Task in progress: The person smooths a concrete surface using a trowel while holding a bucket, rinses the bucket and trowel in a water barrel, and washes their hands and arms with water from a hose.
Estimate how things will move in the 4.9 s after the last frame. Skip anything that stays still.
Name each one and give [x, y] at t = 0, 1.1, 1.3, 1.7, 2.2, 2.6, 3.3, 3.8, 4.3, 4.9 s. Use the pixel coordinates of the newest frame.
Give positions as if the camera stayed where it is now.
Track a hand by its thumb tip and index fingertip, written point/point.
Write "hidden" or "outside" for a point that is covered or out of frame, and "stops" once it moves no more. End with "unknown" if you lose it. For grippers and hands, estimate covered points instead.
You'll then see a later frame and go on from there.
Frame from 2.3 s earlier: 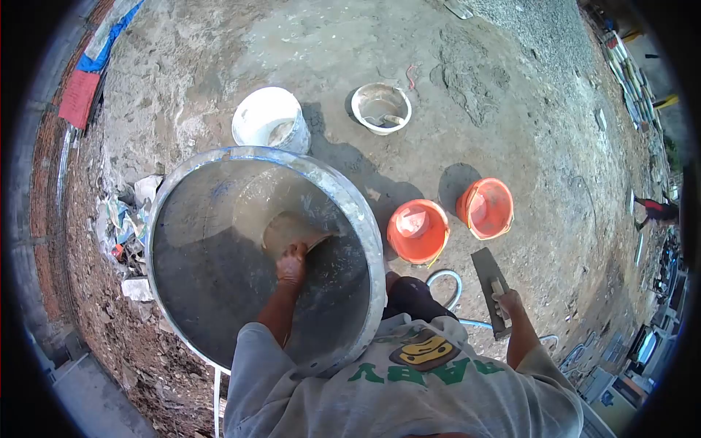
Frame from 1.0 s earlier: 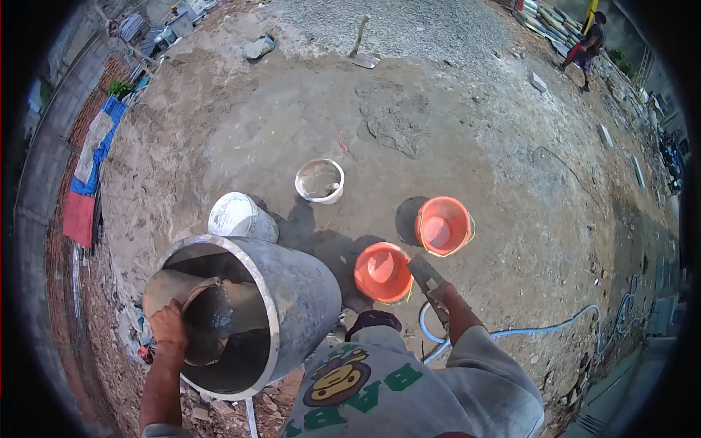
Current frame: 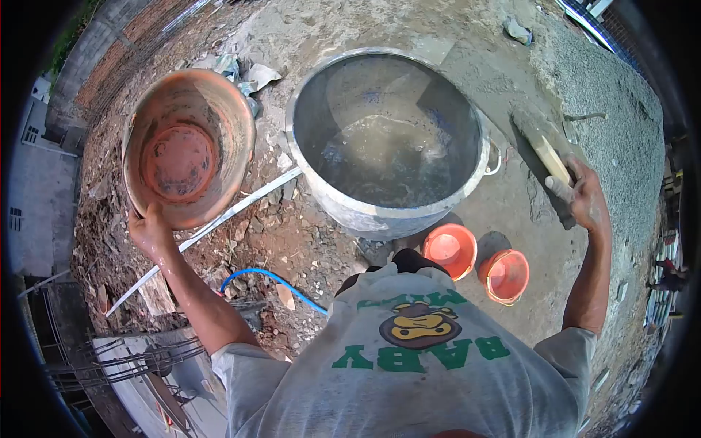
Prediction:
cement-stained orange bucket: [188, 150] [300, 345] [274, 306] [289, 332] [326, 363] [332, 378] [351, 397] outside outside outside
steel trowel with wooden handle: [548, 166] [374, 122] hidden hidden hidden hidden [376, 112] [228, 298] outside outside
left hand: [151, 202]/[149, 195] [306, 382]/[311, 391] [286, 350]/[287, 358] [303, 365]/[302, 370] [339, 390]/[341, 396] [349, 394]/[347, 399] [370, 410]/[372, 412] [358, 436]/[364, 436] outside outside
right hand: [550, 181]/[560, 170] [394, 148]/[385, 141] [404, 175]/[409, 166] [395, 166]/[399, 159] [372, 166]/[375, 160] [375, 154]/[378, 150] [432, 96]/[429, 81] [234, 295]/[240, 289] outside outside/[314, 434]

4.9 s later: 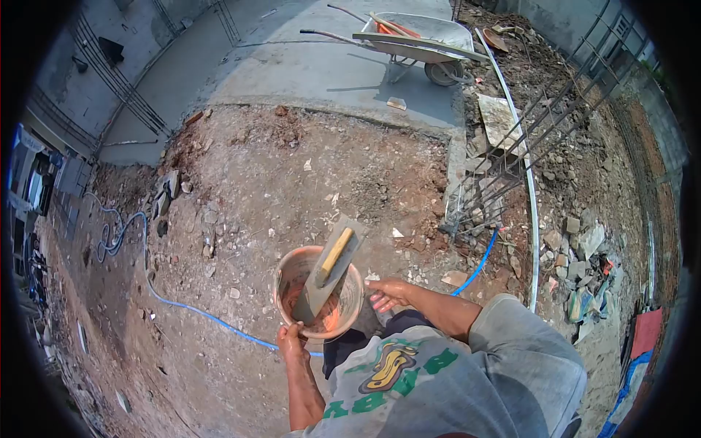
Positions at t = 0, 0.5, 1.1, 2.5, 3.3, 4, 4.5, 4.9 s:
cement-stained orange bucket: [319, 291] [318, 206] [392, 144] hidden [432, 28] stops
steel trowel with wooden handle: [330, 266] [332, 178] [401, 117] hidden hidden hidden hidden hidden
left hand: [299, 323]/[294, 323] [251, 216]/[252, 218] [249, 177]/[249, 183] [280, 57]/[281, 62] [360, 167]/[361, 170] [413, 168]/[411, 168] [477, 182]/[473, 184] [480, 230]/[475, 231]
right hand: [366, 284]/[371, 290] [338, 207]/[339, 207] [396, 130]/[398, 134] [338, 35]/[340, 37] [215, 111]/[217, 110] [343, 313]/[346, 330] [473, 295]/[475, 303] [512, 238]/[512, 243]

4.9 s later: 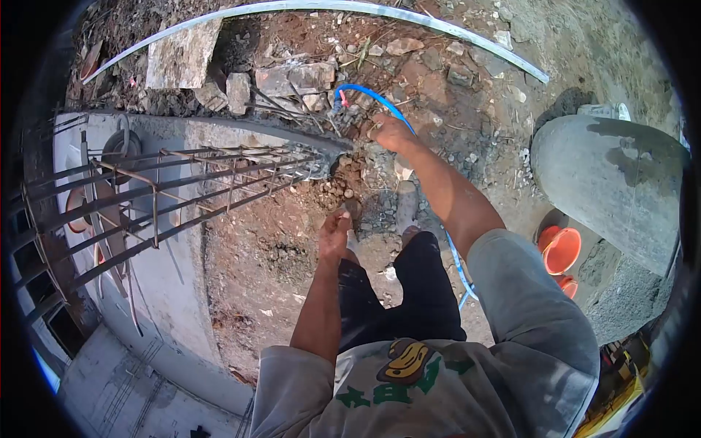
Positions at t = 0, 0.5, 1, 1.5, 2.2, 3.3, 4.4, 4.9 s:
blue hose with red valve: [453, 254] [391, 108] [445, 195] [465, 214] [473, 251] [467, 235] [480, 184] [519, 254]
left hand: [346, 216]/[346, 212] [343, 167]/[341, 167] [401, 30]/[425, 44] [554, 8]/[551, 62] unknown
right hand: [369, 135]/[377, 119] [338, 102]/[341, 103] [438, 51]/[441, 60] [584, 94]/[600, 95] outside outside unknown

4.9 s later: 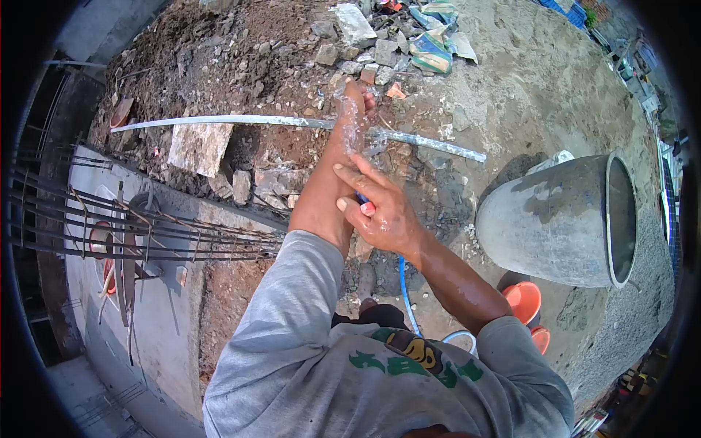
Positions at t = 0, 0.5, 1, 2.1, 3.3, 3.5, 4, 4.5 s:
blue hose with red valve: [404, 290] [403, 275] [408, 273] [365, 308] [380, 268] [386, 267] [364, 293] [396, 277]
left hand: [351, 81]/[367, 89] [352, 113]/[345, 112] [352, 128]/[347, 129] [440, 180]/[430, 177] [349, 148]/[364, 161] [357, 150]/[374, 163] [378, 151]/[379, 170] [390, 154]/[392, 175]
right hand: [346, 206]/[344, 170] [324, 205]/[316, 175] [335, 158]/[338, 136] [381, 107]/[396, 101] [352, 185]/[358, 171] [364, 183]/[380, 174] [395, 171]/[382, 194] [411, 179]/[395, 197]

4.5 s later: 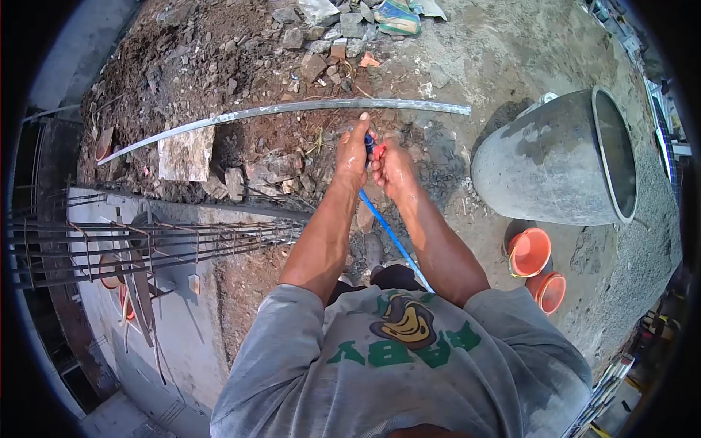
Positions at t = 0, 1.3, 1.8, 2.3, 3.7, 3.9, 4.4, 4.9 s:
blue hose with red valve: [392, 235] outside stops
left hand: [362, 115]/[369, 135] [315, 266]/[307, 269] [351, 285]/[353, 279] [407, 409]/[412, 400] outside outside outside outside
right hand: [388, 136]/[376, 156] [413, 346]/[411, 352] [400, 413]/[391, 411] outside outside outside outside outside

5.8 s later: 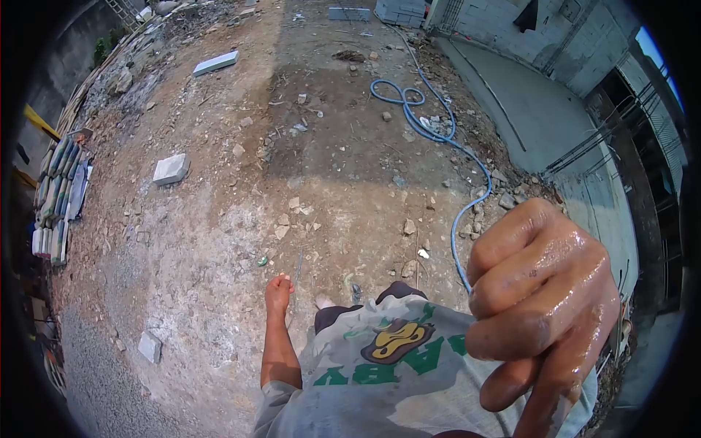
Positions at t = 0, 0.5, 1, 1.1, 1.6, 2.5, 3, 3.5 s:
left hand: [286, 277]/[288, 280] [278, 338]/[281, 340] [270, 302]/[273, 308] [275, 280]/[278, 286] [314, 129]/[314, 131] outside outside outside
right hand: [478, 409]/outside [254, 252]/[243, 250] [318, 110]/[299, 99] [339, 94]/[320, 82] [375, 61]/[356, 63] outside outside [358, 33]/[359, 36]

